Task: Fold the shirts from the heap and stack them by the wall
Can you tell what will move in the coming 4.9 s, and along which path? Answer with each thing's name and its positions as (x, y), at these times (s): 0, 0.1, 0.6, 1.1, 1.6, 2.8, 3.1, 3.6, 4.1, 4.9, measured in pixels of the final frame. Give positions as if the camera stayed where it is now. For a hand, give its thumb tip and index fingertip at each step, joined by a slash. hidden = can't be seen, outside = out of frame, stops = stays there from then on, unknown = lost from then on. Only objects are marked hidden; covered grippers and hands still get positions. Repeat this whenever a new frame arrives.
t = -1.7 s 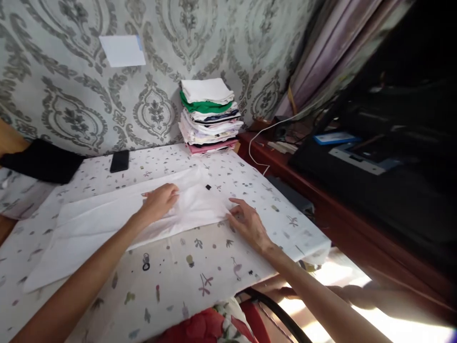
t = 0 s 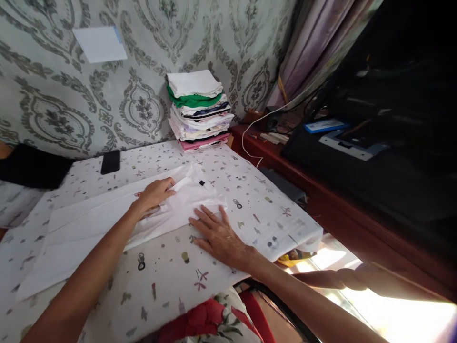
white T-shirt with plaid print: (132, 217) (134, 217) (137, 215) (144, 210) (140, 212) (140, 213) (145, 210) (156, 205) (164, 203) (165, 200)
left hand: (174, 190)/(174, 187) (169, 188)/(171, 185) (180, 220)/(175, 202) (166, 232)/(161, 207) (76, 241)/(77, 224) unknown
right hand: (195, 239)/(189, 221) (195, 239)/(190, 221) (178, 199)/(173, 190) (179, 200)/(176, 189) (171, 204)/(169, 196) (28, 295)/(28, 288) (34, 286)/(25, 280) (111, 245)/(109, 234) (138, 236)/(138, 213) (146, 235)/(147, 212)

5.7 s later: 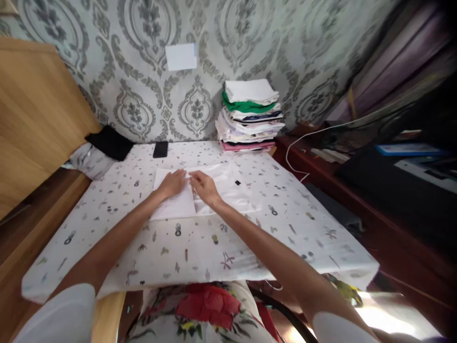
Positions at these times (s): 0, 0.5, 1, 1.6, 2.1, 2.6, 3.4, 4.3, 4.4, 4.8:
white T-shirt with plaid print: (204, 193) (203, 192) (205, 192) (206, 193) (206, 193) (204, 192) (214, 183) (230, 193) (231, 193) (232, 189)
left hand: (187, 181)/(188, 175) (164, 217)/(165, 210) (145, 219)/(155, 215) (162, 169)/(162, 171) (164, 169)/(160, 174) (162, 171)/(157, 172) (197, 147)/(193, 145) (240, 159)/(239, 161) (240, 162)/(239, 161) (239, 198)/(238, 187)
right hand: (192, 180)/(186, 176) (171, 185)/(171, 180) (162, 196)/(163, 188) (163, 194)/(168, 183) (163, 194)/(171, 182) (148, 224)/(154, 212) (210, 194)/(212, 190) (258, 201)/(251, 193) (260, 202)/(252, 195) (229, 173)/(226, 168)

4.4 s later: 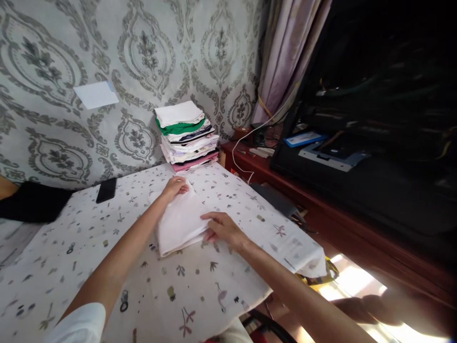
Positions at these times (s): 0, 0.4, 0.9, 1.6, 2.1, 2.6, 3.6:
white T-shirt with plaid print: (183, 221) (182, 216) (180, 219) (180, 218) (173, 221) (182, 222) (179, 150)
left hand: (187, 182)/(187, 182) (189, 225)/(189, 211) (153, 194)/(154, 194) (154, 192)/(154, 195) (157, 262)/(160, 263) (160, 237)/(158, 236) (150, 151)/(144, 139)
right hand: (207, 224)/(200, 218) (174, 200)/(173, 194) (163, 204)/(170, 194) (155, 216)/(163, 201) (162, 212)/(164, 203) (173, 199)/(166, 187) unknown

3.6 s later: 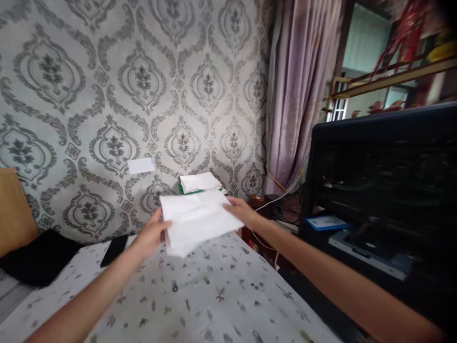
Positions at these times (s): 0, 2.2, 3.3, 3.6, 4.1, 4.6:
white T-shirt with plaid print: (200, 221) (182, 188) stops
mauve T-shirt with black logos: (11, 293) outside outside stops
black garment: (40, 257) (40, 257) (21, 260) (8, 265) (8, 265) (33, 263)
left hand: (176, 222)/(171, 207) outside (43, 276)/(40, 272) (43, 295)/(50, 294) outside (64, 275)/(65, 256)

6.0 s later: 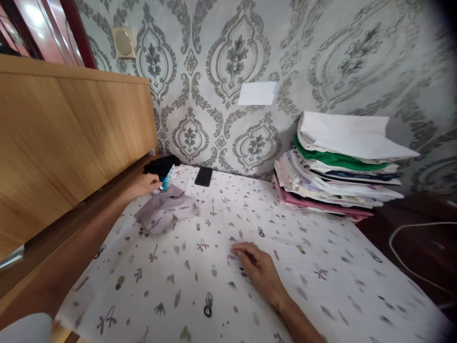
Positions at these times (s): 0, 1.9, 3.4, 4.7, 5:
mauve T-shirt with black logos: (166, 211) (354, 298) (251, 279) (224, 260) (223, 258)
left hand: (161, 185)/(159, 186) (244, 251)/(250, 248) (174, 252)/(174, 236) (199, 191)/(198, 189) (196, 189)/(194, 190)
right hand: (237, 248)/(232, 249) outside/(410, 170) outside (254, 201)/(255, 199) (266, 192)/(263, 190)

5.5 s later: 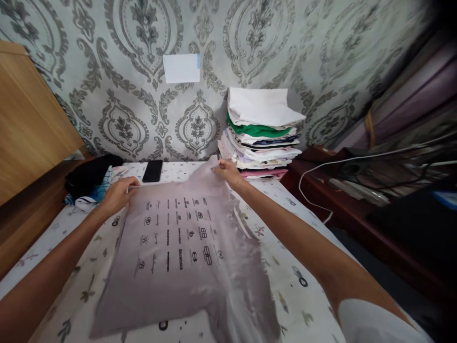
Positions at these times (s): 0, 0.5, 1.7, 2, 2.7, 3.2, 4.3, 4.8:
mauve T-shirt with black logos: (182, 250) (186, 259) (182, 258) (183, 260) (188, 264) (189, 257) (177, 233) (178, 235)
left hand: (137, 190)/(137, 191) (132, 218)/(131, 220) (140, 206)/(142, 208) (143, 212)/(145, 210) (186, 221)/(189, 224) (185, 261)/(191, 258) (125, 239)/(128, 236) (129, 247)/(126, 230)
right hand: (213, 171)/(212, 170) (242, 218)/(234, 221) (231, 198)/(233, 192) (225, 221)/(224, 217) (237, 241)/(233, 245) (243, 233)/(234, 220) (239, 213)/(238, 217) (255, 250)/(251, 236)

